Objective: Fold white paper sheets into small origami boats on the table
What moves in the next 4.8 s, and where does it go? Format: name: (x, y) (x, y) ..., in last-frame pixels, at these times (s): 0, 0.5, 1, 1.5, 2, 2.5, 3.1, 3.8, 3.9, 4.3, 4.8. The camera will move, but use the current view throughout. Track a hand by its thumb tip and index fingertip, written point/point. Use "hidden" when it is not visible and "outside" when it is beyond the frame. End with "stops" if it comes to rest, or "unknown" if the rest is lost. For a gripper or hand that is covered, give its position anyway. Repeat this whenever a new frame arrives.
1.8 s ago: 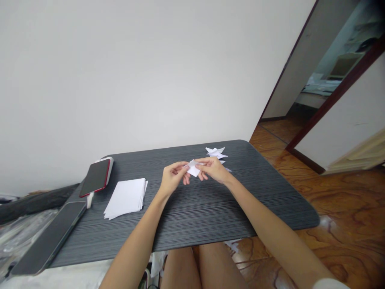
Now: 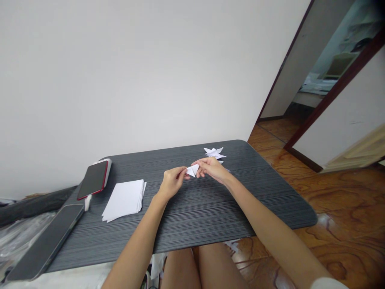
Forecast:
left hand: (187, 172)/(190, 172) (188, 172)/(190, 173) (188, 170)/(192, 167) (186, 170)/(188, 176) (191, 175)/(191, 167) (192, 174)/(188, 163) (191, 174)/(188, 161) (185, 166)/(186, 163) (187, 166)/(188, 164) (190, 171)/(192, 171) (191, 172)/(193, 172)
right hand: (196, 162)/(192, 167) (194, 164)/(190, 167) (192, 172)/(192, 175) (197, 160)/(194, 168) (190, 170)/(185, 165) (190, 169)/(182, 165) (191, 168)/(183, 162) (195, 170)/(185, 165) (194, 171)/(184, 167) (189, 169)/(188, 169) (190, 168)/(189, 169)

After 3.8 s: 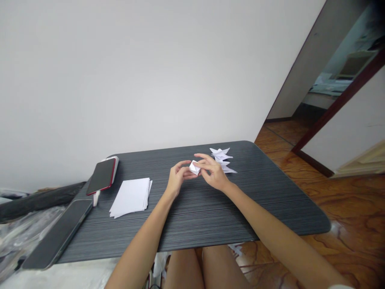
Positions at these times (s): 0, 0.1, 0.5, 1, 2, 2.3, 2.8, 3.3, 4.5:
left hand: (191, 166)/(192, 163) (194, 166)/(194, 164) (197, 170)/(198, 171) (197, 172)/(199, 171) (199, 170)/(193, 162) (196, 170)/(195, 164) (194, 171)/(195, 168) (195, 170)/(195, 172) (193, 168)/(195, 167)

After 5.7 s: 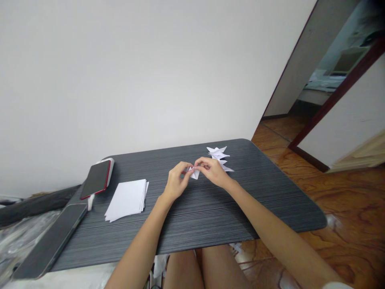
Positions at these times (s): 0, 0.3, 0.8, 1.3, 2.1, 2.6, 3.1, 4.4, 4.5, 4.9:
white origami paper boat: (194, 173) (195, 171) (194, 165) (195, 167) (191, 165) stops
left hand: (193, 171)/(196, 169) (191, 170)/(194, 169) (186, 166)/(189, 163) (193, 173)/(195, 169) (189, 170)/(193, 167) (192, 171)/(194, 169) (193, 169)/(187, 158) (190, 170)/(190, 167) stops
right hand: (195, 168)/(195, 168) (198, 164)/(197, 166) (202, 157)/(202, 158) (201, 160)/(198, 162) (196, 173)/(189, 167) (197, 170)/(195, 171) (194, 168)/(194, 161) (197, 167)/(197, 168) (196, 167)/(197, 165) (195, 167)/(197, 155)

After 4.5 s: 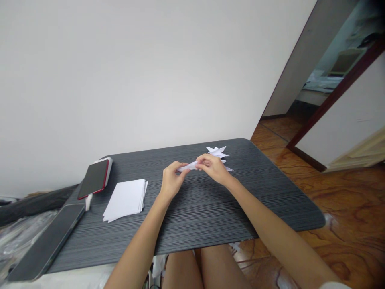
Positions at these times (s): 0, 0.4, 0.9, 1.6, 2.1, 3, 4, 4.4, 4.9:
white origami paper boat: (191, 166) (191, 165) (192, 168) (192, 168) (191, 167) (190, 167) (189, 164) (196, 150) (220, 173)
left hand: (189, 169)/(190, 167) (190, 168)/(189, 166) (188, 165)/(187, 167) (190, 169)/(190, 162) (181, 162)/(184, 158) (184, 163)/(187, 172) (182, 167)/(184, 166) (177, 163)/(178, 162) (175, 162)/(177, 161)
right hand: (196, 166)/(197, 165) (194, 166)/(196, 155) (194, 168)/(195, 167) (197, 158)/(195, 167) (196, 162)/(196, 169) (195, 163)/(192, 170) (198, 163)/(195, 164) (202, 148)/(203, 148) (231, 172)/(232, 172)

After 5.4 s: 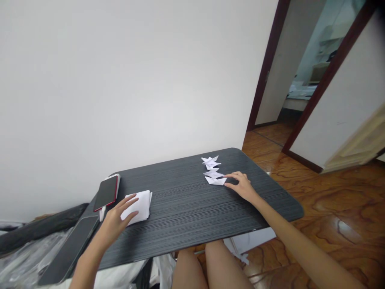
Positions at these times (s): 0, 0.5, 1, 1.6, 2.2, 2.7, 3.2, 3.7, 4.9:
left hand: (139, 211)/(140, 199) (151, 213)/(155, 203) (205, 176)/(207, 169) (208, 171)/(210, 169) (179, 184)/(181, 177) (131, 226)/(134, 211) (136, 224)/(137, 214) (124, 230)/(133, 214) unknown
right hand: (226, 184)/(224, 178) (228, 176)/(221, 171) (223, 174)/(219, 172) (223, 171)/(220, 170) (228, 170)/(225, 166) (221, 173)/(219, 168) (212, 184)/(209, 180) (219, 188)/(217, 184) (221, 194)/(218, 194)

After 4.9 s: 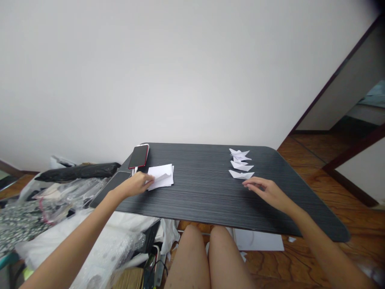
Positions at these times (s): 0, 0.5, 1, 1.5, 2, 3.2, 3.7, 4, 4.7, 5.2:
white paper sheet: hidden (217, 152) (221, 157) (223, 164) (225, 163) (220, 168) stops
right hand: (248, 186)/(243, 186) (229, 150)/(221, 147) (230, 153)/(223, 151) (231, 155)/(225, 150) (233, 155)/(233, 143) (230, 175)/(224, 174) (226, 165)/(227, 166) (227, 163)/(226, 167) (227, 168)/(226, 172) (225, 161)/(222, 161)

